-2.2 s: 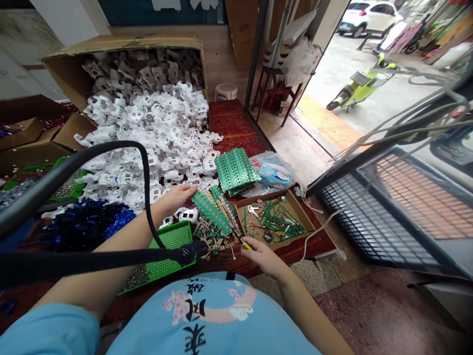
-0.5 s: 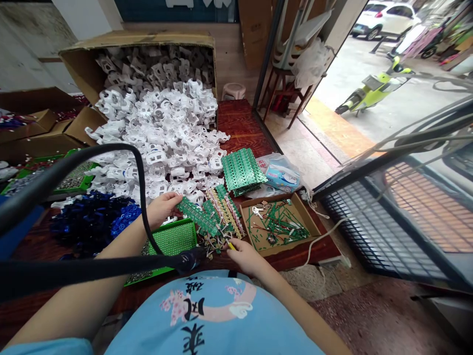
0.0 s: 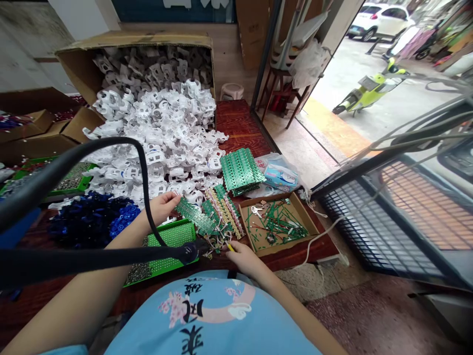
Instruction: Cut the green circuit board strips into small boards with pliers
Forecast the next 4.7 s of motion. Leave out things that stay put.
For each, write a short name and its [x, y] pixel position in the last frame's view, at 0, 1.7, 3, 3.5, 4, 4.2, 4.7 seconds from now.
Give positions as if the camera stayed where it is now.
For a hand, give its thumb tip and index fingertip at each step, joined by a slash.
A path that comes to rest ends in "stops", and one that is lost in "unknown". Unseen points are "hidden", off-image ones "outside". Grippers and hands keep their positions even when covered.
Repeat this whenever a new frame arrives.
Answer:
yellow-handled pliers: [227, 244] [227, 254] [229, 248] [229, 247] [229, 246] [231, 245] [233, 243]
green circuit board strip: [196, 216] [192, 216] [207, 222] [206, 218] [206, 213] [200, 211] [206, 214]
left hand: [184, 199]/[180, 203] [176, 208]/[178, 209] [200, 205]/[197, 210] unknown
right hand: [227, 254]/[223, 252] [228, 264]/[224, 248] [231, 257]/[229, 252] unknown

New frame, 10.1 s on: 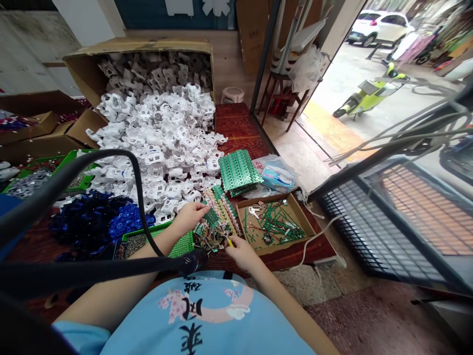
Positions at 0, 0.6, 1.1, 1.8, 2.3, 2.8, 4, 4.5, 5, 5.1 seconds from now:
green circuit board strip: [211, 217] [211, 217] [215, 219] [215, 220] [215, 216] [212, 221] [211, 226] [206, 219] hidden hidden
left hand: [211, 208]/[209, 212] [210, 208]/[208, 211] [216, 212]/[214, 215] [216, 214]/[215, 217] [214, 215]/[214, 215] [213, 219]/[211, 219] [206, 228]/[205, 232] [204, 216]/[205, 215] unknown

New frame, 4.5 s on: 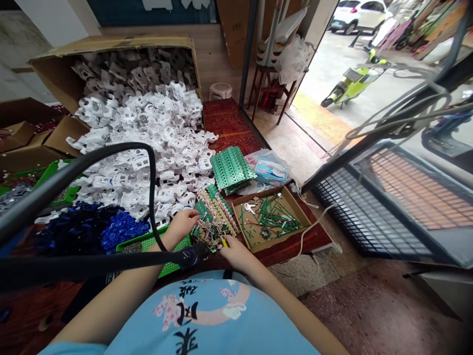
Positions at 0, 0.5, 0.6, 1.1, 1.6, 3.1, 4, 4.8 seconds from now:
yellow-handled pliers: [223, 242] [231, 242] [233, 243] [234, 240] [226, 241] [238, 243] [241, 241] [242, 238]
right hand: [223, 249]/[219, 243] [229, 249]/[226, 240] [230, 250]/[227, 241] [230, 248]/[226, 243] [223, 245]/[219, 244] [236, 251]/[235, 246] [237, 248]/[237, 239] [237, 244]/[236, 240]

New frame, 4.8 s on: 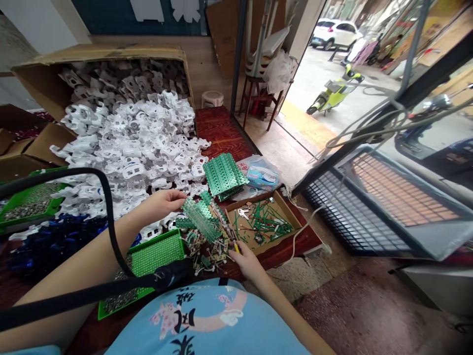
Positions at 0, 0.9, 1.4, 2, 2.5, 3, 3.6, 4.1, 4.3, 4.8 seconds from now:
yellow-handled pliers: [235, 245] [240, 238] [238, 239] [229, 241] [228, 250] [226, 247] [225, 245] [223, 246] stops
green circuit board strip: [202, 219] [204, 202] [201, 210] [201, 215] [189, 218] [191, 219] [197, 222] [193, 220] stops
left hand: [186, 202]/[188, 202] [185, 192]/[186, 192] [181, 195]/[182, 195] [187, 200]/[189, 200] [170, 205]/[172, 206] [175, 206]/[177, 207] [186, 210]/[189, 211] [181, 208]/[183, 210] [180, 208]/[182, 209] [178, 209]/[179, 211]
right hand: [230, 251]/[229, 247] [242, 253]/[236, 246] [238, 245]/[233, 245] [230, 250]/[233, 254] [228, 260]/[229, 262] [224, 254]/[222, 256] [225, 255]/[226, 256] [221, 255]/[222, 255] [220, 254]/[221, 257] [220, 255]/[217, 256]

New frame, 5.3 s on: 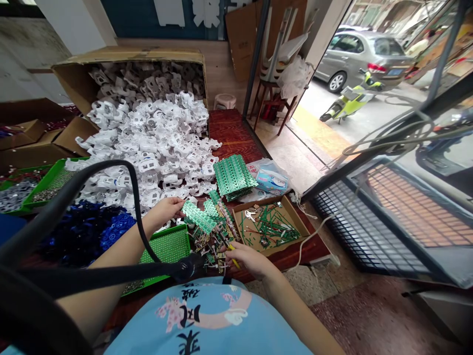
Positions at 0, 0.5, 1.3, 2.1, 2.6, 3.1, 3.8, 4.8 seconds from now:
green circuit board strip: [199, 217] [199, 218] [199, 220] [209, 222] [203, 222] [204, 219] [208, 223] [201, 223]
right hand: [227, 254]/[223, 253] [225, 253]/[229, 256] [224, 261]/[228, 263] [223, 257]/[227, 261] [219, 256]/[222, 258] [220, 254]/[222, 256] [219, 253]/[222, 256] [215, 257]/[214, 256]

